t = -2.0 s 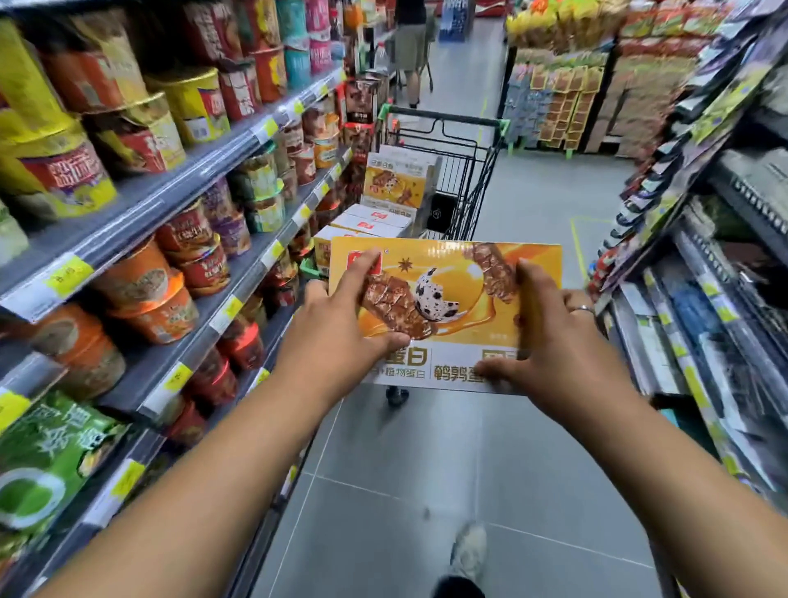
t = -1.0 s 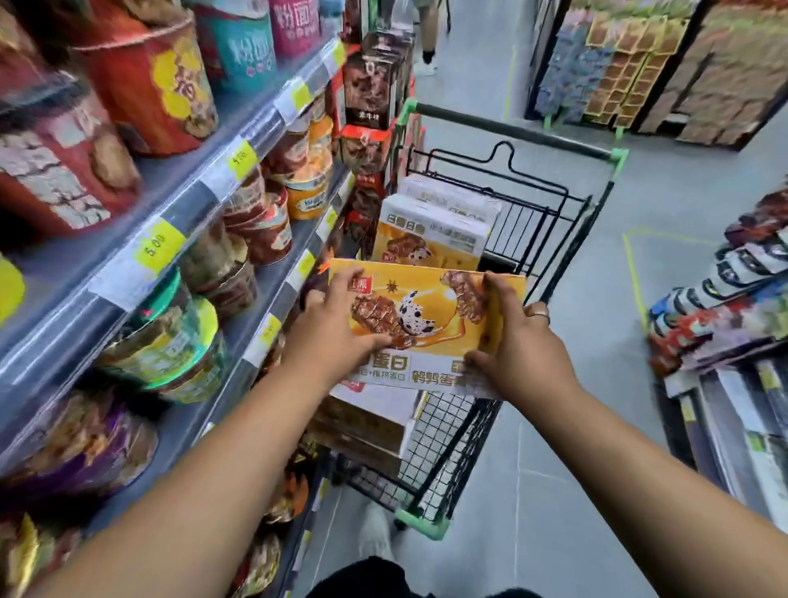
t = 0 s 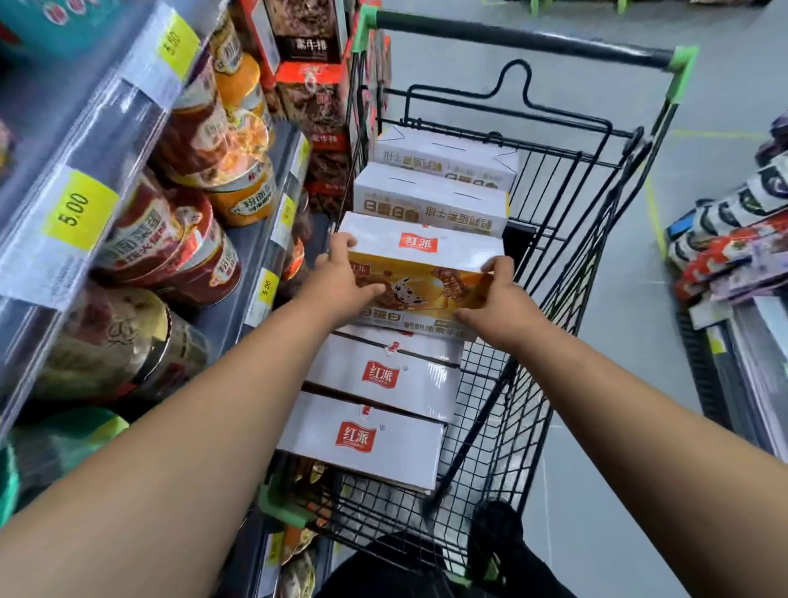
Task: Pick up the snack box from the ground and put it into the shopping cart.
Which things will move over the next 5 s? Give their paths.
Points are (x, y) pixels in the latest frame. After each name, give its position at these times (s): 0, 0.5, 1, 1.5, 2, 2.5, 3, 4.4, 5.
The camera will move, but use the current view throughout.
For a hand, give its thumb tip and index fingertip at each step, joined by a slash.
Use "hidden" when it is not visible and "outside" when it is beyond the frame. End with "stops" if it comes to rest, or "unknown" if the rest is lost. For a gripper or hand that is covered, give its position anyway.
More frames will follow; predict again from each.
left hand: (378, 284)/(352, 241) (464, 315)/(451, 242) outside unknown
right hand: (457, 310)/(482, 271) (526, 355)/(574, 280) outside unknown

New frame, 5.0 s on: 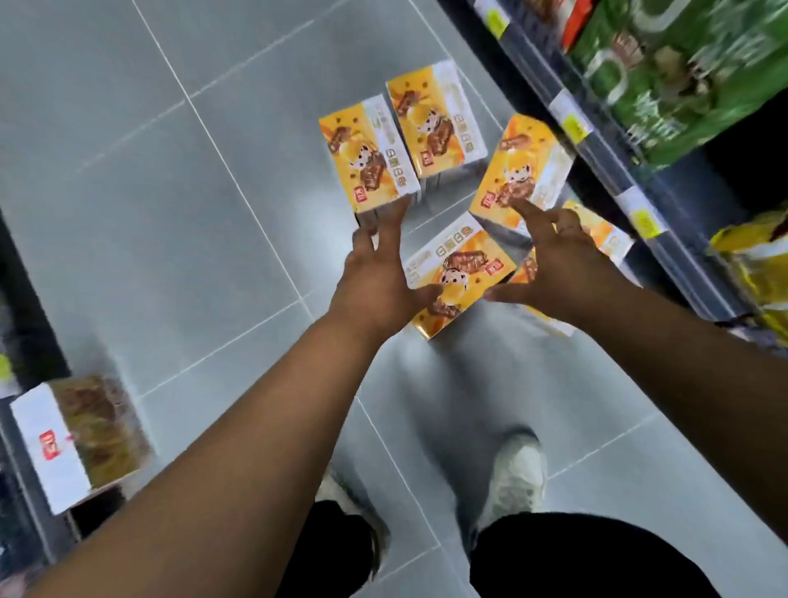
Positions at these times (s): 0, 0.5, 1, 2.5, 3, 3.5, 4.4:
yellow and white snack box: (458, 274) (445, 275) (439, 271) hidden hidden hidden hidden
left hand: (440, 287)/(401, 195) (446, 308)/(399, 255) (439, 300)/(389, 256) unknown
right hand: (483, 295)/(513, 198) (456, 286)/(470, 223) (451, 291)/(468, 225) unknown

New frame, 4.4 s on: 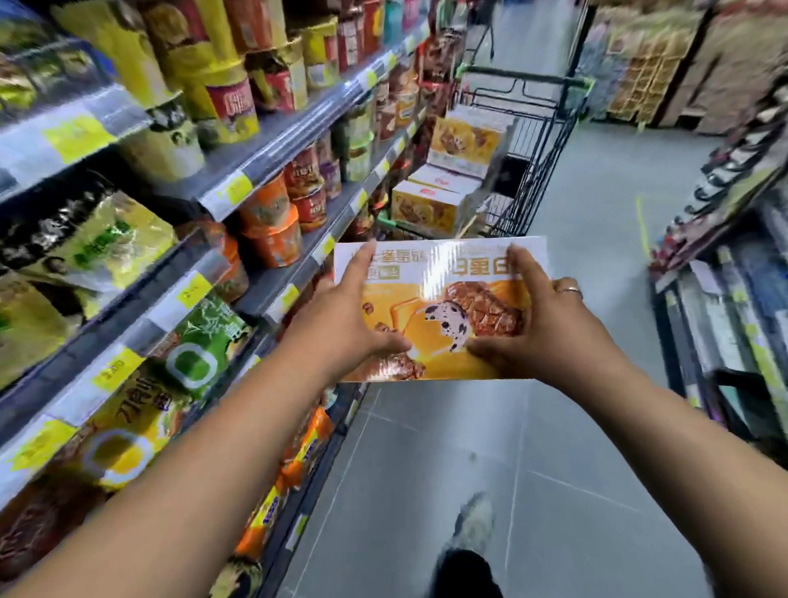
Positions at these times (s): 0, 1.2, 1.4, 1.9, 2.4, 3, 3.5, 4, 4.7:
yellow and white snack box: (441, 308) (458, 111) (465, 108) (467, 116) (460, 120) (459, 122) (464, 101) (454, 112) hidden
left hand: (413, 347)/(370, 238) (441, 142)/(428, 92) (449, 138)/(441, 92) (446, 138)/(443, 114) (440, 140)/(439, 126) (437, 143)/(436, 130) (438, 140)/(423, 121) (377, 189)/(340, 170) (342, 462)/(255, 523)
right hand: (466, 344)/(512, 243) (468, 148)/(495, 109) (474, 145)/(501, 105) (482, 139)/(496, 120) (471, 144)/(486, 135) (473, 150)/(484, 139) (459, 141)/(464, 118) (389, 176)/(364, 145) (354, 417)/(247, 406)

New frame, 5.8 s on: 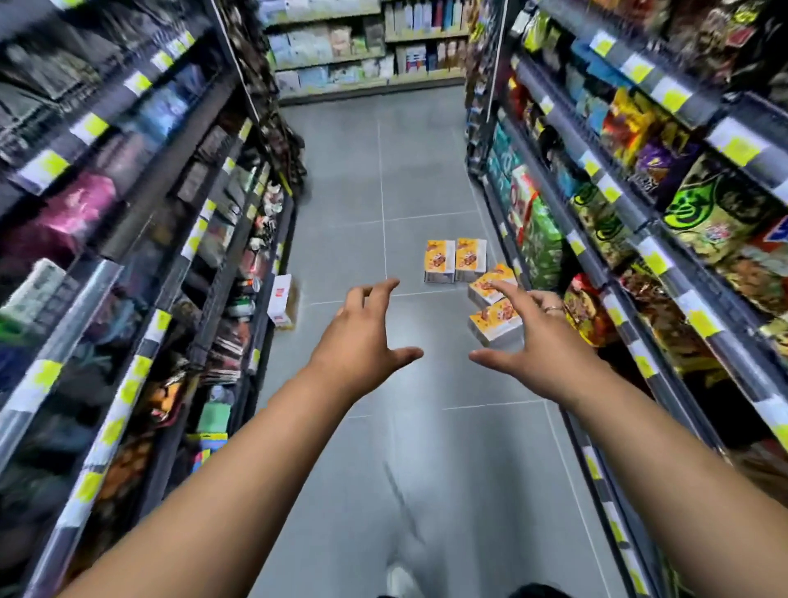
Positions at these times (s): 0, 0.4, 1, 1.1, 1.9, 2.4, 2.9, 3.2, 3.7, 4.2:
yellow and white snack box: (440, 260) (440, 260) (440, 260) (440, 260) (440, 260) (440, 260) (441, 259) (441, 261) (433, 236) (441, 159)
left hand: (422, 346)/(394, 273) (424, 227)/(408, 177) (396, 144)/(386, 112) (391, 135)/(386, 105) (422, 133)/(431, 115) (435, 201)/(447, 182) (433, 249)/(448, 236) (431, 255)/(448, 243) (423, 231)/(435, 215) (427, 153)/(441, 131)
right hand: (471, 352)/(492, 279) (458, 238)/(472, 187) (429, 158)/(439, 127) (422, 150)/(436, 123) (431, 140)/(453, 130) (436, 211)/(459, 207) (433, 257)/(455, 257) (431, 259)/(454, 259) (424, 236)/(449, 229) (427, 157)/(459, 144)

